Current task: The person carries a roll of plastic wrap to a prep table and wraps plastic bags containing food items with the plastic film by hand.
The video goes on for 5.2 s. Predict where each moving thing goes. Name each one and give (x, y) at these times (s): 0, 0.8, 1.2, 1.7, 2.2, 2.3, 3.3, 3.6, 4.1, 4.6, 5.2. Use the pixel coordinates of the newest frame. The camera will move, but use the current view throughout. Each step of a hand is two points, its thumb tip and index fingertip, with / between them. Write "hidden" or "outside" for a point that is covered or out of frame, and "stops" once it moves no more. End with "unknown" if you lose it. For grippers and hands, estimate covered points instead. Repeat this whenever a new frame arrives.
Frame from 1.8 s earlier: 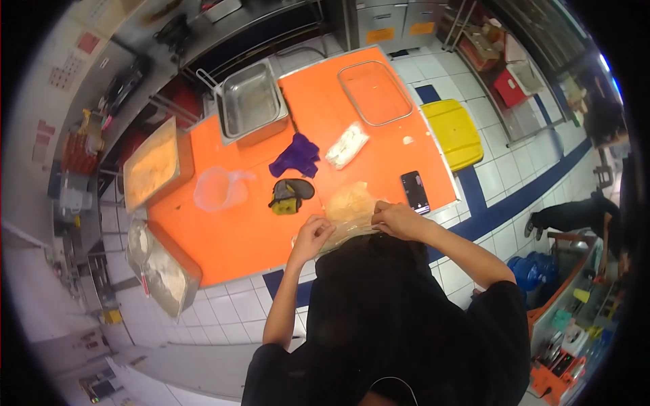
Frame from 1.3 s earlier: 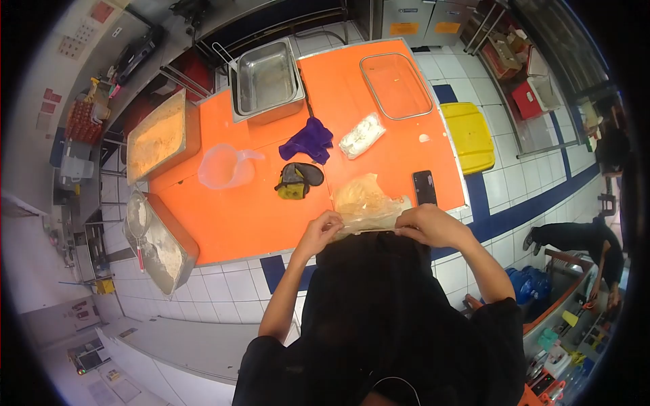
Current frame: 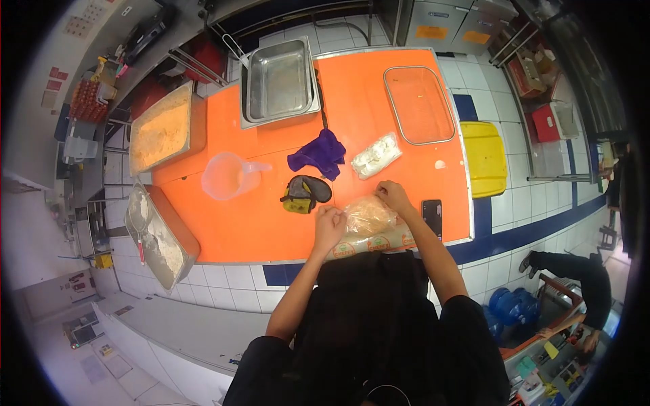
roll of plastic wrap: (370, 244) (370, 244) (370, 244) (370, 244) (370, 244) (369, 240) (361, 216) (387, 209) (383, 229) (393, 225) (368, 252)
plastic bag of yellow-orange food: (368, 216) (368, 216) (365, 217) (364, 214) (376, 214) (374, 216) (321, 206) (336, 215) (341, 238) (354, 262) (378, 234)
left hand: (343, 213)/(342, 213) (349, 212)/(348, 214) (348, 209)/(344, 212) (360, 227)/(355, 192) (366, 225)/(369, 199) (363, 227)/(371, 207) (329, 201)/(335, 197) (330, 209)/(344, 196) (325, 232)/(346, 211) (334, 261)/(362, 221) (367, 226)/(383, 218)
right hand: (375, 193)/(378, 191) (386, 191)/(387, 182) (372, 230)/(365, 199) (373, 230)/(362, 196) (385, 218)/(397, 190) (415, 220)/(427, 207) (373, 234)/(363, 211) (382, 233)/(396, 200) (410, 244)/(386, 228) (388, 248)/(390, 216) (391, 250)/(395, 223)

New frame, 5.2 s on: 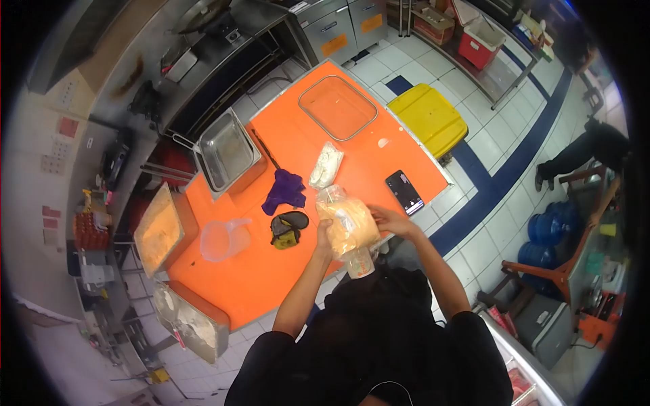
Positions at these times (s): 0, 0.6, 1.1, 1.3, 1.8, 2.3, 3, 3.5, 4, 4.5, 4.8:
roll of plastic wrap: (350, 244) (352, 229) (343, 236) (333, 235) (319, 251) (309, 259) (312, 265) (311, 264) (310, 261) (302, 260) (294, 264)
plastic bag of yellow-orange food: (347, 223) (365, 208) (369, 207) (367, 200) (341, 212) (344, 210) (347, 210) (347, 210) (347, 210) (355, 214) (360, 214)
small yellow and black pouch: (287, 229) (287, 229) (287, 229) (287, 229) (287, 229) (287, 229) (287, 229) (287, 229) (287, 229) (274, 229) (260, 238)
left hand: (331, 220)/(347, 209) (364, 206)/(370, 202) (365, 235)/(360, 214) (368, 254)/(359, 234) (339, 268)/(323, 256) (331, 265)/(316, 256) (301, 237)/(290, 214) (295, 228)/(294, 227) (288, 224)/(287, 224) (299, 242)/(296, 242) (280, 247)/(279, 247)
right hand: (368, 231)/(362, 209) (361, 226)/(374, 187) (367, 214)/(374, 187) (367, 209)/(373, 181) (343, 222)/(350, 187) (346, 217)/(354, 188) (301, 221)/(298, 215) (298, 224)/(299, 224) (331, 254)/(327, 255) (334, 228)/(336, 226) (342, 212)/(345, 209)

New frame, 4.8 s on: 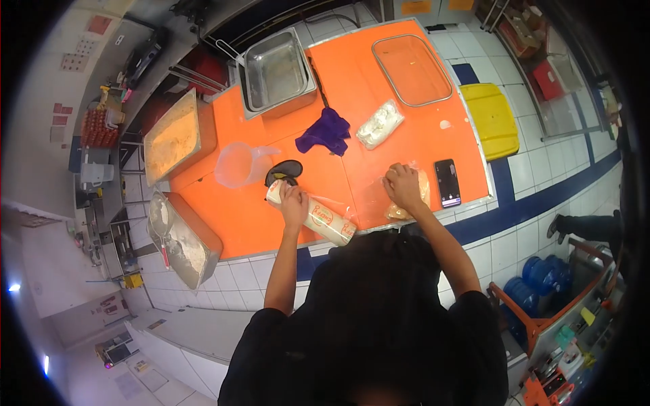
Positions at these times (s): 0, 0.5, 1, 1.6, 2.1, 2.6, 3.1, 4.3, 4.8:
plastic bag of yellow-orange food: (408, 194) (411, 193) (407, 181) (404, 189) (404, 193) (403, 198) (421, 204) (411, 195) (408, 194)
left hand: (304, 192)/(302, 191) (301, 203)/(297, 196) (369, 167)/(369, 167) (399, 162)/(398, 154) (396, 170)/(395, 167) (390, 192)/(393, 188) (409, 216)/(424, 177) (410, 214)/(418, 177) (410, 213)/(419, 180)
right hand: (385, 180)/(389, 178) (409, 163)/(413, 169) (418, 147)/(419, 154) (430, 170)/(428, 176) (433, 175)/(429, 178) (420, 203)/(422, 197) (423, 226)/(427, 225) (434, 190)/(439, 175) (428, 187)/(432, 180)

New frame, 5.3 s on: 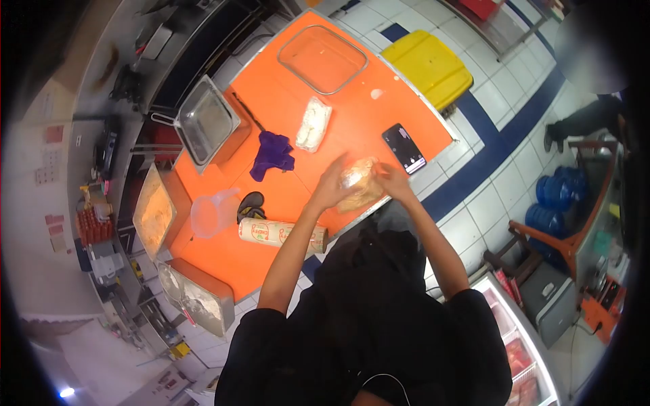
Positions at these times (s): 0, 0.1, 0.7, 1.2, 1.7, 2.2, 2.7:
plastic bag of yellow-orange food: (360, 185) (353, 186) (345, 194) (348, 191) (352, 190) (341, 195) (334, 243)
left hand: (359, 184)/(348, 153) (317, 163)/(306, 152) (318, 193)/(321, 187) (316, 191)/(315, 189) (343, 188)/(325, 187) (343, 184)/(320, 194) (305, 257)/(297, 242)
right hand: (373, 174)/(377, 160) (376, 163)/(384, 150) (355, 161)/(357, 159) (356, 162)/(357, 160) (356, 160)/(357, 156) (336, 168)/(345, 155) (319, 190)/(320, 174)

